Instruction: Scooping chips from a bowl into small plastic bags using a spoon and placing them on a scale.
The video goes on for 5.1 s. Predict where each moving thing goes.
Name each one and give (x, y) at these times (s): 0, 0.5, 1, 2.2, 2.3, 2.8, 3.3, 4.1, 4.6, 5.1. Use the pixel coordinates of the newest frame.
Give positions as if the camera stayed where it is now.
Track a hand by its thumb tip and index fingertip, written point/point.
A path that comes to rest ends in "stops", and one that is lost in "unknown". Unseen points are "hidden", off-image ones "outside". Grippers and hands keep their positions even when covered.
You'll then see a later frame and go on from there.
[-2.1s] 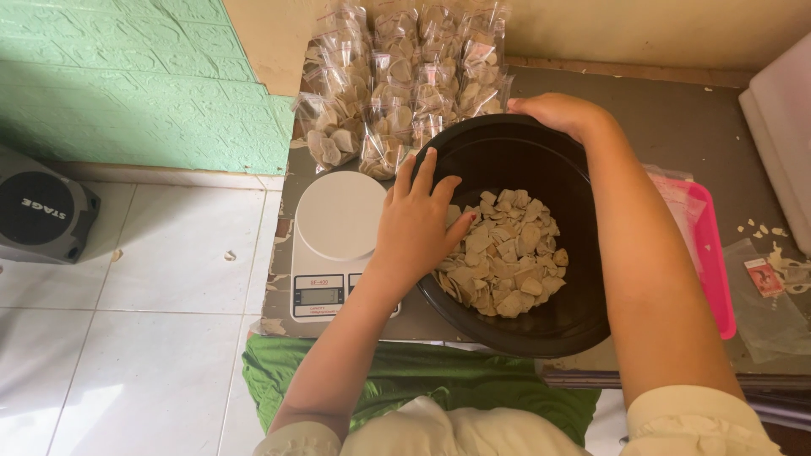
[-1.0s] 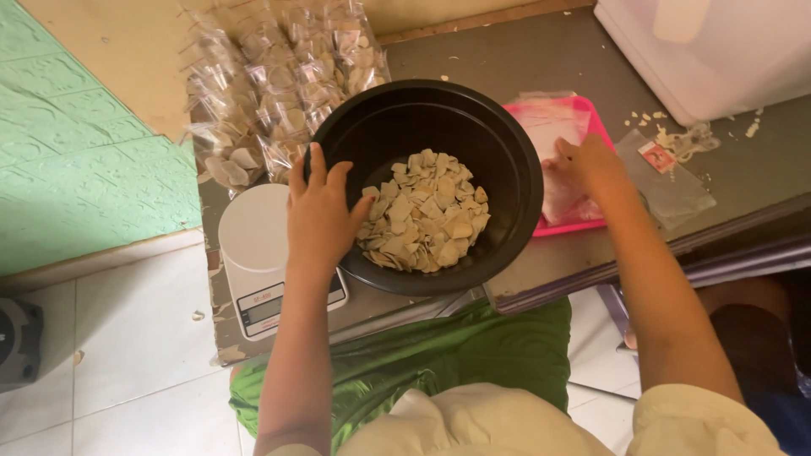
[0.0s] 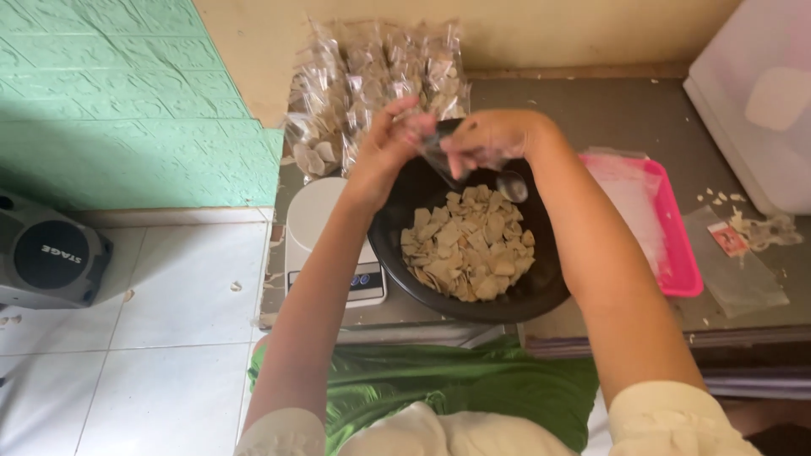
metal spoon: (507, 180) (517, 163) (497, 166) (519, 99) (526, 70) (511, 75) (514, 75) (502, 103) (457, 138) (440, 91)
small clear plastic bag: (444, 142) (455, 113) (458, 113) (437, 144) (451, 144) (444, 153) (444, 154) (449, 157) (443, 157) (430, 130)
left hand: (418, 130)/(414, 95) (432, 146)/(426, 140) (443, 152)/(435, 145) (439, 142)/(438, 148) (437, 144)/(441, 146) (439, 138)/(443, 138) (442, 146)/(444, 148) (446, 150)/(449, 152) (443, 144)/(447, 136) (400, 113)/(394, 126)
right hand: (443, 143)/(457, 172) (506, 75)/(455, 110) (447, 120)/(444, 124) (609, 22)/(545, 59) (635, 19)/(562, 40) (622, 21)/(551, 43) (638, 27)/(563, 43) (596, 35)/(531, 68) (483, 76)/(469, 102) (495, 54)/(476, 63)

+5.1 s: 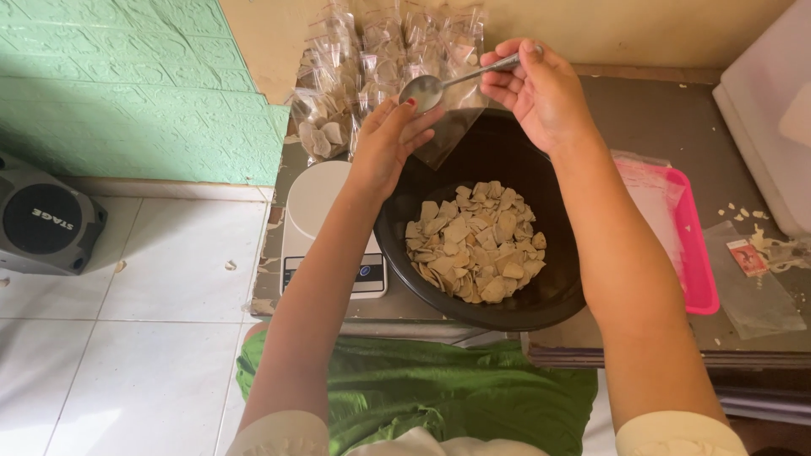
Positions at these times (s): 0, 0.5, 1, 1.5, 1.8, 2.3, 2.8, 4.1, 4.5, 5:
metal spoon: (457, 80) (487, 96) (474, 83) (478, 95) (472, 88) (567, 62) (463, 167) (493, 91) (464, 97) (471, 103)
small clear plastic bag: (444, 122) (446, 120) (454, 114) (442, 104) (450, 118) (454, 110) (447, 106) (453, 120) (451, 126) (443, 108)
left hand: (413, 101)/(405, 115) (404, 98)/(420, 100) (418, 101)/(418, 114) (392, 92)/(421, 88) (403, 96)/(437, 92) (397, 94)/(433, 97) (391, 94)/(426, 96) (399, 96)/(437, 102) (397, 97)/(436, 103) (382, 95)/(423, 96)
right hand: (522, 43)/(500, 52) (538, 52)/(513, 66) (524, 59)/(499, 56) (527, 58)/(502, 65) (529, 63)/(506, 63) (658, 25)/(622, 26) (469, 112)/(462, 135) (565, 28)/(538, 48) (528, 45)/(506, 66) (525, 67)/(494, 77)

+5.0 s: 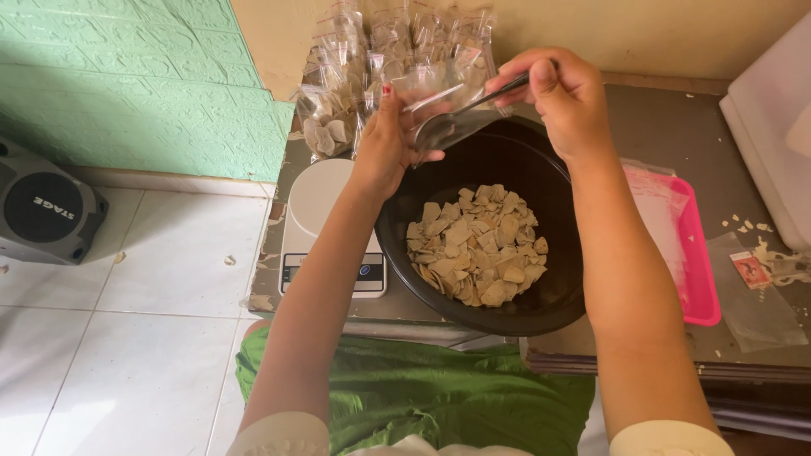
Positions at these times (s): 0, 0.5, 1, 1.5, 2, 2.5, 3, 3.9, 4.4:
metal spoon: (479, 101) (467, 106) (572, 77) (479, 174) (450, 187) (442, 189) (458, 164) (527, 116) (549, 97)
left hand: (389, 91)/(430, 93) (409, 94)/(435, 102) (405, 90)/(427, 98) (402, 93)/(425, 95) (402, 92)/(420, 101) (400, 93)/(422, 98) (393, 88)/(416, 96) (404, 88)/(423, 97) (427, 97)/(444, 107)
right hand: (535, 67)/(503, 76) (516, 87)/(488, 90) (648, 27)/(620, 30) (480, 130)/(468, 143) (446, 148)/(444, 165) (441, 148)/(438, 164) (461, 113)/(455, 130) (551, 44)/(530, 62) (608, 36)/(580, 44)

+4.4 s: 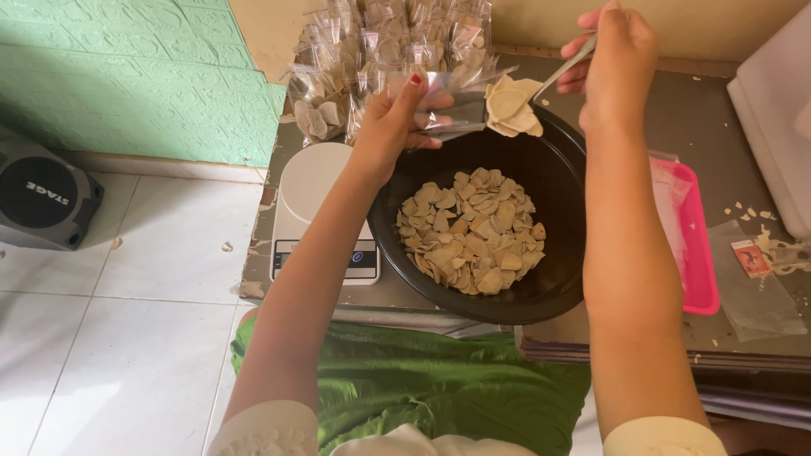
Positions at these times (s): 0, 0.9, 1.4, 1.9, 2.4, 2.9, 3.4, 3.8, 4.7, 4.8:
metal spoon: (550, 81) (524, 72) (456, 149) (434, 172) (439, 159) (503, 118) (566, 67) (559, 25) (510, 188) (505, 189)
small clear plastic bag: (444, 105) (425, 86) (425, 85) (418, 86) (421, 88) (427, 90) (452, 113) (447, 97) (431, 92) (432, 94)
left hand: (420, 80)/(440, 91) (370, 65)/(413, 65) (403, 82)/(409, 70) (392, 75)/(404, 66) (387, 71)/(406, 64) (402, 77)/(419, 68) (432, 93)/(451, 89) (417, 88)/(436, 83) (423, 95)/(423, 75) (423, 96)/(425, 76)
right hand: (613, 14)/(583, 23) (583, 12)/(555, 17) (452, 104)/(449, 116) (435, 130)/(429, 144) (443, 101)/(438, 120) (512, 40)/(495, 54) outside/(613, 10) outside (485, 154)/(488, 169) (484, 160)/(488, 177)

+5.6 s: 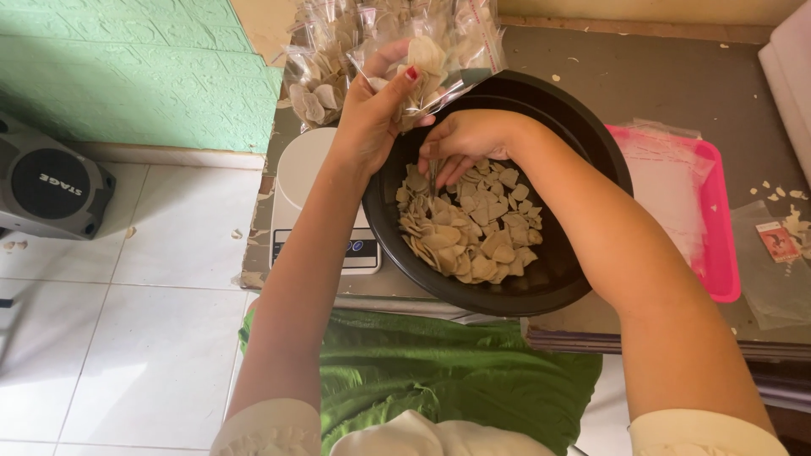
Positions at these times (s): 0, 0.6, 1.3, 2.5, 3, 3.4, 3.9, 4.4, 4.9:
metal spoon: (432, 185) (435, 198) (509, 114) (538, 42) (467, 124) (458, 130) (439, 157) (430, 157) (483, 110)
small clear plastic bag: (427, 68) (426, 69) (424, 70) (407, 57) (424, 71) (423, 67) (422, 74) (422, 76) (418, 68)
left hand: (416, 74)/(413, 48) (414, 74)/(412, 50) (418, 73)/(421, 54) (382, 55)/(400, 41) (408, 67)/(412, 49) (404, 65)/(409, 48) (408, 69)/(410, 52) (408, 68)/(413, 51) (400, 59)/(404, 48)
right hand: (418, 151)/(423, 171) (417, 158)/(423, 177) (497, 26)/(482, 51) outside (466, 69)/(471, 89) (465, 83)/(465, 84) (439, 113)/(436, 119) (433, 107)/(434, 117) (492, 37)/(484, 53)

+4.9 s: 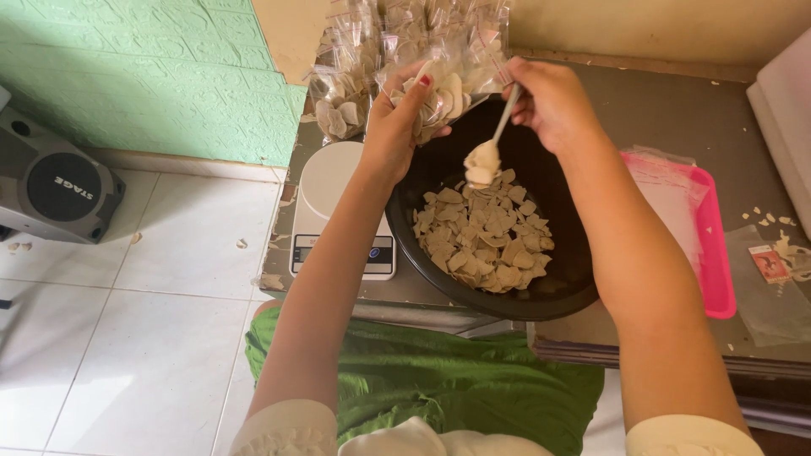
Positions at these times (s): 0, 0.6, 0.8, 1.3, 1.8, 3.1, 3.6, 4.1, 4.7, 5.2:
metal spoon: (499, 129) (582, 76) (560, 78) (602, 8) (506, 127) (435, 188) (433, 184) (472, 150) (565, 81) (543, 63)
small clear plastic bag: (444, 89) (460, 108) (473, 116) (418, 71) (421, 66) (419, 83) (419, 84) (425, 83) (463, 113) (474, 116)
left hand: (428, 80)/(431, 71) (451, 101)/(460, 86) (461, 113)/(471, 95) (389, 71)/(416, 65) (426, 94)/(427, 72) (425, 97)/(424, 88) (426, 96)/(430, 87) (429, 95)/(429, 73) (466, 124)/(469, 108) (463, 123)/(465, 107)
right hand: (510, 65)/(502, 79) (651, 7)/(617, 14) (625, 3)/(593, 15) outside (489, 69)/(501, 97) (436, 133)/(435, 144) (437, 128)/(433, 140) (479, 81)/(469, 97) (612, 3)/(605, 23) (644, 3)/outside

